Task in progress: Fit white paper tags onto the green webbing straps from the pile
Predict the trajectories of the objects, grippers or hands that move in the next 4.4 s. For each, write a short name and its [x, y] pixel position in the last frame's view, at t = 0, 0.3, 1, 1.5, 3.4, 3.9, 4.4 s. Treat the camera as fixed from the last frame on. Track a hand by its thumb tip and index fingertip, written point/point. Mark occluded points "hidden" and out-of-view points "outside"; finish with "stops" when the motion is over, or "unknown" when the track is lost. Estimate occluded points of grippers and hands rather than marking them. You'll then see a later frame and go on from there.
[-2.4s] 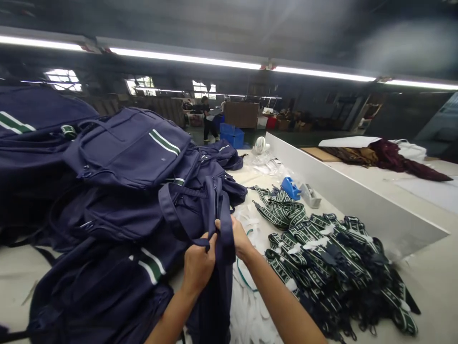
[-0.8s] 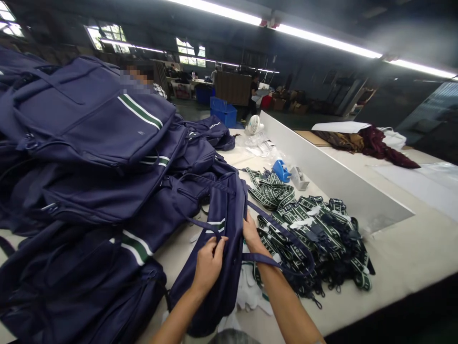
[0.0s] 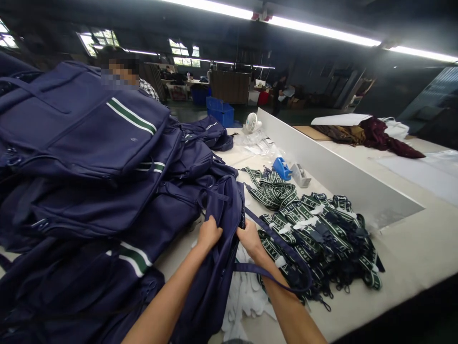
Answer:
navy duffel bag with green and white stripe: [217, 253] [212, 256] [224, 257] [234, 253] hidden hidden [224, 253]
left hand: [220, 223]/[216, 223] [204, 225]/[201, 227] [218, 228]/[219, 225] [229, 237]/[232, 234] unknown
right hand: [231, 225]/[231, 224] [232, 225]/[232, 226] [239, 243]/[242, 236] [257, 260]/[253, 255] unknown

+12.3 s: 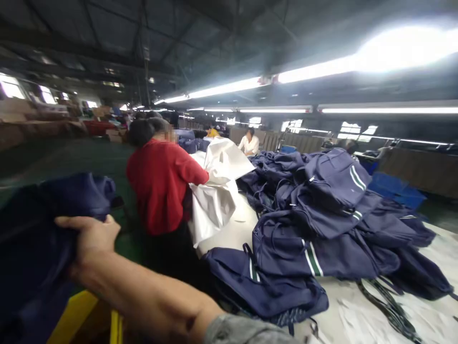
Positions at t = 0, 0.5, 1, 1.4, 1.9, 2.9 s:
navy duffel bag with green and white stripe: [43, 248] outside hidden hidden hidden hidden
navy duffel bag with green and white stripe: [265, 285] [265, 285] [265, 285] [260, 275] [280, 265] [286, 295]

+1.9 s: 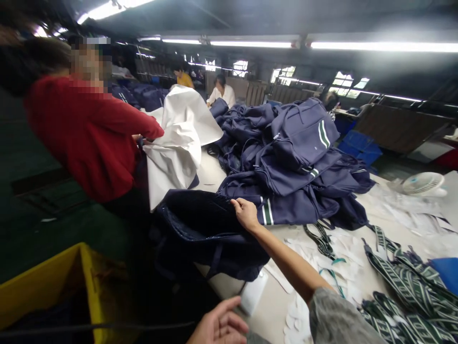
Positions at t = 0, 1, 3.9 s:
navy duffel bag with green and white stripe: [211, 234] [184, 276] hidden
white phone with black cable: [253, 293] [253, 293] [273, 279]
left hand: [241, 333]/[242, 300] [133, 304]/[115, 294] [272, 262]/[261, 256]
right hand: [233, 199]/[237, 210] [251, 226]/[250, 244] [313, 272]/[307, 266]

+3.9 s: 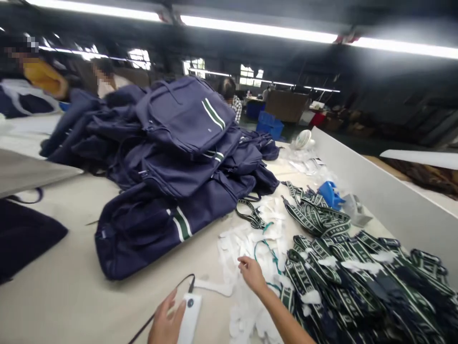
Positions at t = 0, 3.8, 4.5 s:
white phone with black cable: [189, 320] [173, 309] [173, 309]
green lettered webbing strap: hidden outside [332, 251]
left hand: [181, 300]/[176, 293] [271, 245]/[267, 248] [269, 217]/[266, 217]
right hand: [242, 266]/[237, 261] outside [316, 223]/[318, 222]

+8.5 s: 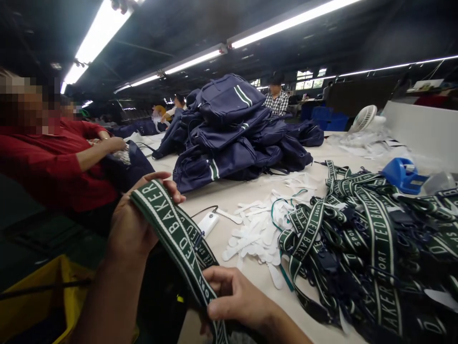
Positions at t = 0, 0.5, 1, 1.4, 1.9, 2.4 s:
green lettered webbing strap: [179, 239] [212, 226] [187, 215] [176, 213] [178, 213] [197, 230]
left hand: [159, 182]/[168, 176] [183, 281]/[193, 269] [176, 193]/[184, 188] [158, 177]/[158, 165] [164, 168]/[165, 158] [178, 193]/[193, 192]
right hand: [209, 322]/[195, 294] [239, 223]/[235, 218] [228, 235]/[218, 229] [203, 265]/[201, 250] [205, 252]/[207, 250] [214, 258]/[217, 262]

